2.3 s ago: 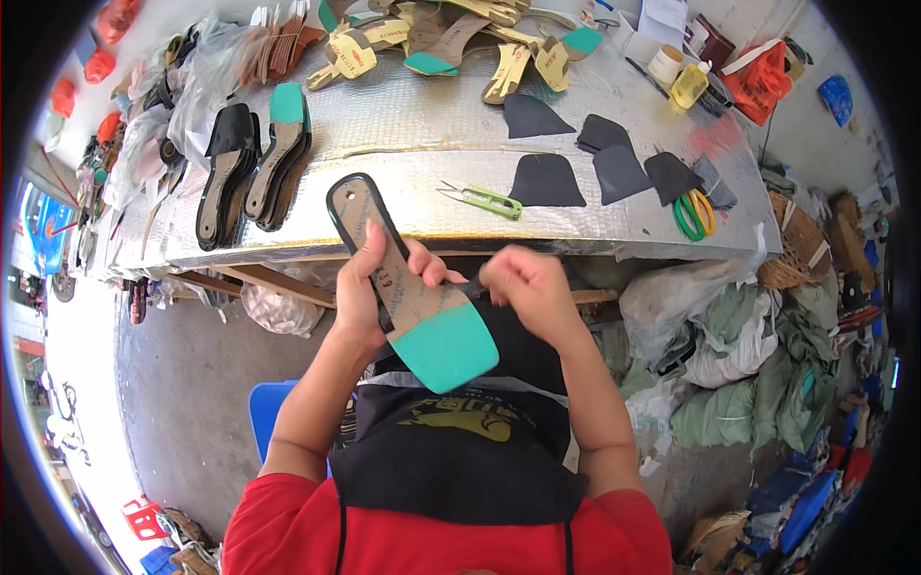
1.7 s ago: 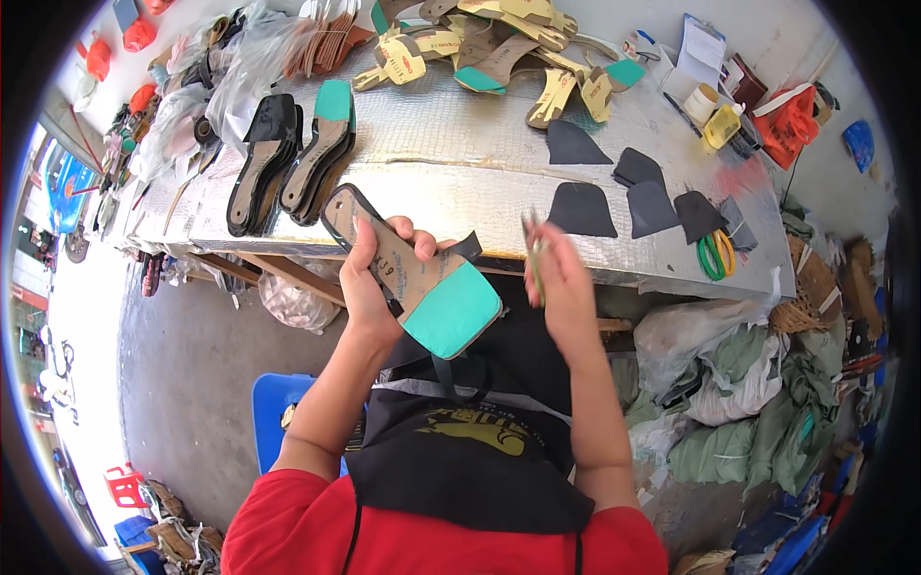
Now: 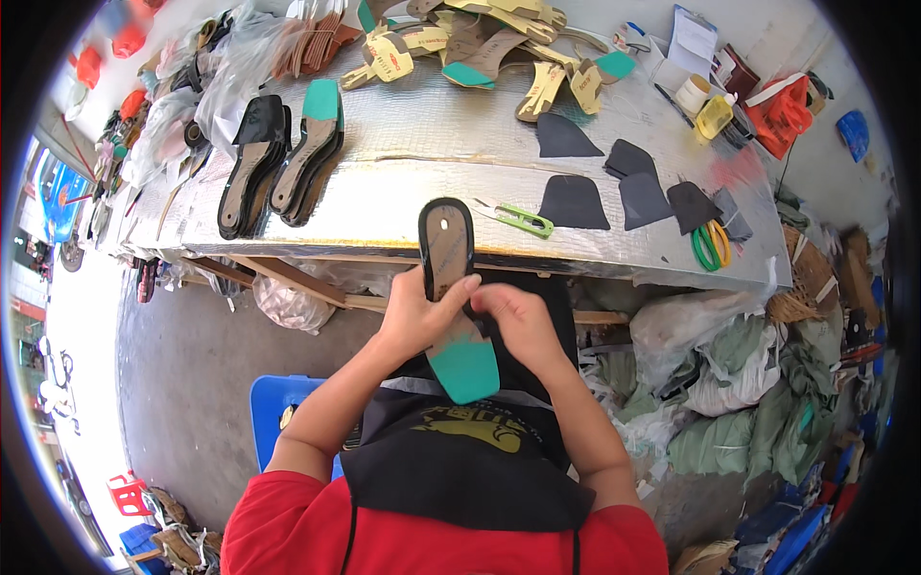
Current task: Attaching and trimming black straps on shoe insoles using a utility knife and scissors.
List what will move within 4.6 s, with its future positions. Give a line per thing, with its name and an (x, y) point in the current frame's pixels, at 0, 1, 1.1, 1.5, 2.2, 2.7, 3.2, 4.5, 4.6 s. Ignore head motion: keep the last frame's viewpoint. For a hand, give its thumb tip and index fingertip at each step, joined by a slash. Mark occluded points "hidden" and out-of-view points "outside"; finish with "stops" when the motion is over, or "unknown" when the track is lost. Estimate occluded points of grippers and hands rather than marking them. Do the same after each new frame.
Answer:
green-toed insole with black edging: (453, 302) (456, 349) (452, 348) (449, 334) (507, 267) (600, 269) (623, 293) (482, 234) (470, 235)
black toe cover piece: (564, 138) (564, 138) (564, 138) (564, 138) (564, 138) (564, 138) (574, 142) (524, 146) (524, 146)
left hand: (473, 284)/(462, 283) (488, 281)/(476, 283) (478, 271)/(467, 271) (446, 246)/(463, 292) (497, 275)/(522, 272) (554, 289)/(556, 286) (555, 130)/(529, 113) (447, 265)/(453, 234) (465, 282)/(461, 244)
right hand: (489, 289)/(476, 290) (471, 355)/(473, 350) (468, 351)/(469, 348) (465, 340)/(468, 341) (550, 282)/(570, 238) (614, 283)/(607, 274) (634, 314)/(629, 306) (498, 249)/(490, 240) (490, 252)/(481, 246)

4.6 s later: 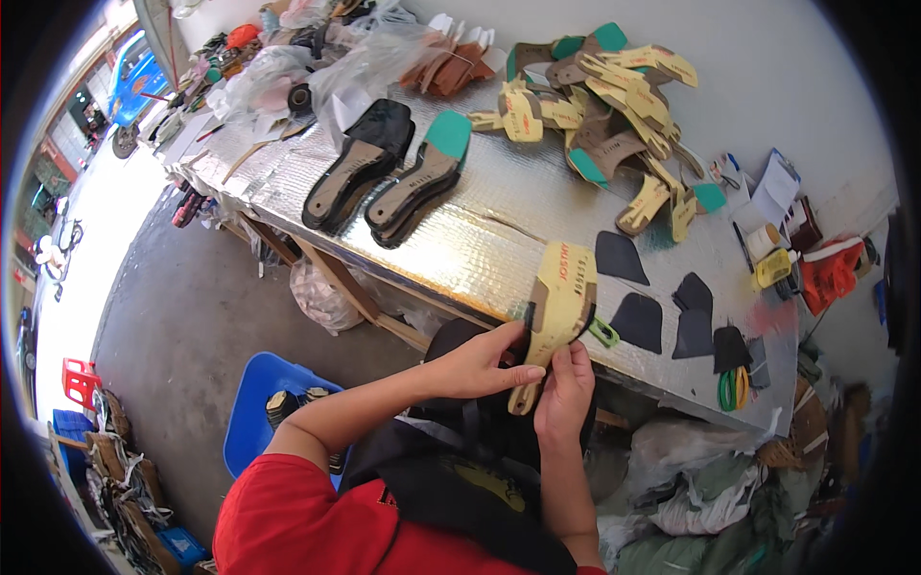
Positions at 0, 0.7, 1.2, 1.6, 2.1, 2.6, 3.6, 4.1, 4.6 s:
green-toed insole with black edging: (553, 325) (539, 324) (635, 374) (637, 379) (653, 410) (669, 429) (592, 395) stops
stack of dark grey toe cover pieces: (694, 333) (694, 333) (694, 333) (694, 333) (694, 333) (697, 317) (623, 334) stops
left hand: (537, 368)/(539, 328) (528, 369)/(534, 348) (603, 247)/(590, 226) (612, 254)/(608, 246) (664, 285)/(658, 264) (692, 319)/(683, 296) (585, 317)/(606, 341) (587, 315)/(607, 343) (594, 320)/(622, 347)
right hand: (564, 346)/(557, 337) (551, 348)/(543, 339) (638, 398)/(633, 392) (638, 404)/(634, 397) (653, 431)/(649, 422) (667, 451)/(664, 444) (591, 433)/(589, 423) (590, 431)/(584, 423) (591, 424)/(587, 414)

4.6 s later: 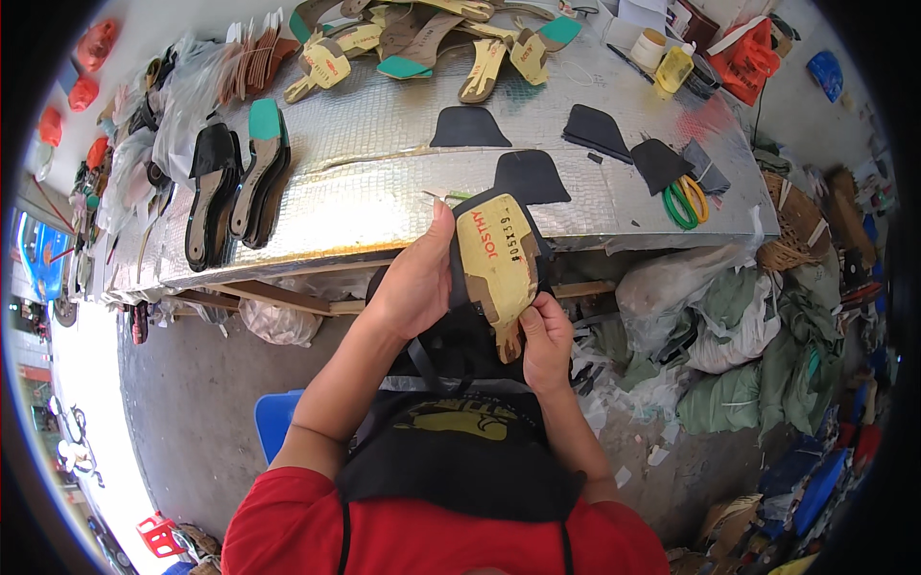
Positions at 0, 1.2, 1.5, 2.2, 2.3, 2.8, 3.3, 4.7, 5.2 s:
green-toed insole with black edging: (501, 276) (493, 274) (494, 275) (488, 277) (492, 279) (512, 290) (583, 283) (227, 172) (240, 171)
stack of dark grey toe cover pieces: (485, 201) (473, 201) (472, 203) (459, 216) (458, 221) (490, 219) (545, 204) (531, 144) (531, 144)
glossy black toe cover piece: hidden hidden hidden hidden hidden hidden (582, 209) (230, 120) (246, 124)
left hand: (439, 202)/(499, 214) (428, 211)/(481, 218) (427, 210)/(480, 218) (436, 215)/(490, 218) (441, 220)/(489, 221) (513, 274)/(488, 227) (559, 218)/(549, 212) (263, 192)/(233, 180) (277, 201)/(241, 180)
right hand: (525, 308)/(517, 300) (515, 321)/(511, 308) (512, 319)/(507, 307) (512, 303)/(502, 298) (518, 298)/(505, 294) (529, 290)/(500, 296) (572, 285)/(556, 277) outside outside

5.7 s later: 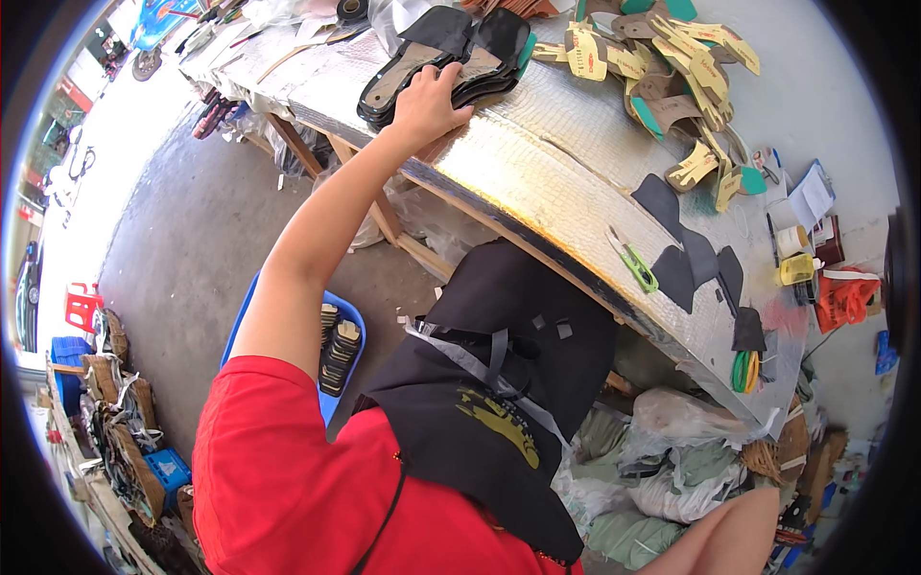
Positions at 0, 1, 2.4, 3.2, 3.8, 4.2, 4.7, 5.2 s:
green-toed insole with black edging: (475, 69) (453, 69) stops
long black strap: (498, 356) (510, 351) (603, 380) (602, 386) (584, 346) (603, 401) (674, 455) (675, 545)
translucent backing strip: hidden hidden hidden hidden (588, 301) (641, 402) (662, 410) (600, 345)
left hand: (466, 108)/(457, 67) (485, 339)/(503, 330) (487, 318)/(478, 316) (570, 323)/(561, 322) (546, 358)/(560, 333) (530, 360)/(540, 356) (546, 348)/(541, 350) (493, 292)/(485, 301)

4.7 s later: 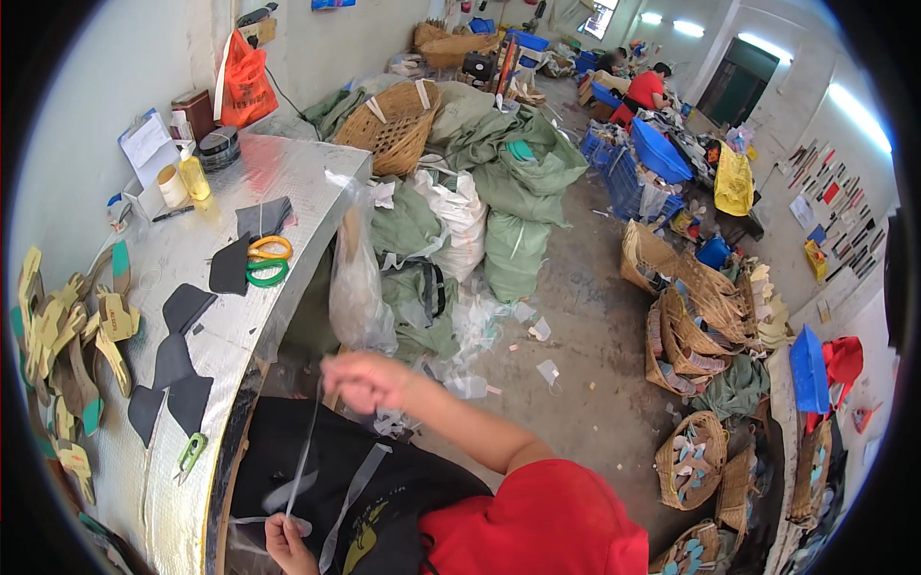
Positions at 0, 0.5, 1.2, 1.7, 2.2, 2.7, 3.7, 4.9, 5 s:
long black strap: (307, 443) (458, 318) (315, 432) (287, 501) (280, 505) (301, 504) (219, 491) (272, 393) (270, 402)
translucent backing strip: (247, 523) (254, 502) (272, 497) stops
left hand: (287, 523)/(293, 522) (274, 543)/(285, 549) (282, 487)/(303, 472) (210, 482)/(217, 460) (162, 513)/(161, 489) (152, 543)/(150, 519) (221, 506)/(234, 494) (107, 418)/(98, 415) (113, 388)/(103, 384)
right hand: (327, 361)/(334, 388) (529, 232)/(516, 233) (333, 429)/(323, 432) (349, 506)/(366, 516) (366, 479)/(375, 478) (393, 455)/(387, 456) (261, 496)/(252, 490) (277, 394)/(274, 407) (276, 407)/(272, 417)

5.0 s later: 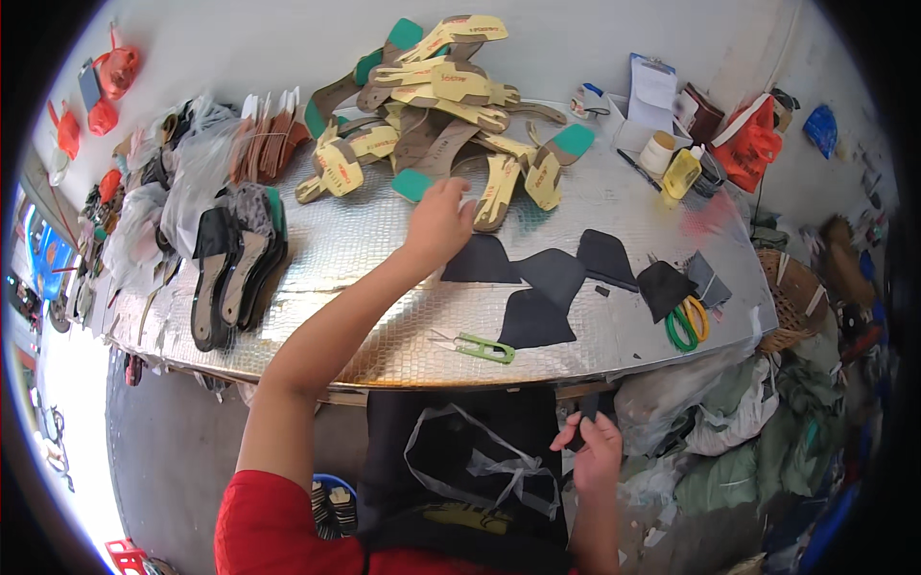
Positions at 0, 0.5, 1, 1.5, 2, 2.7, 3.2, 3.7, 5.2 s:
long black strap: (587, 411) (519, 404) (504, 419) (516, 436) (530, 389) (504, 425) (501, 428) (506, 420) (469, 450)
green-toed brown insole: (436, 158) (445, 127) (452, 104) (382, 157) (450, 392) (460, 446) (464, 436) (470, 419) (425, 385)
left hand: (470, 204)/(463, 188) (500, 169)/(518, 137) (471, 88)/(470, 80) (372, 133)/(363, 136) (450, 369)/(460, 347) (462, 422)/(484, 397) (467, 407)/(479, 395) (488, 440)/(495, 422) (446, 399)/(457, 397)
right hand: (586, 420)/(571, 418) (517, 419)/(501, 423) (505, 433)/(493, 439) (513, 447)/(501, 449) (526, 407)/(516, 395) (507, 437)/(500, 423) (498, 452)/(489, 456) (502, 441)/(492, 453) (477, 470)/(469, 462)

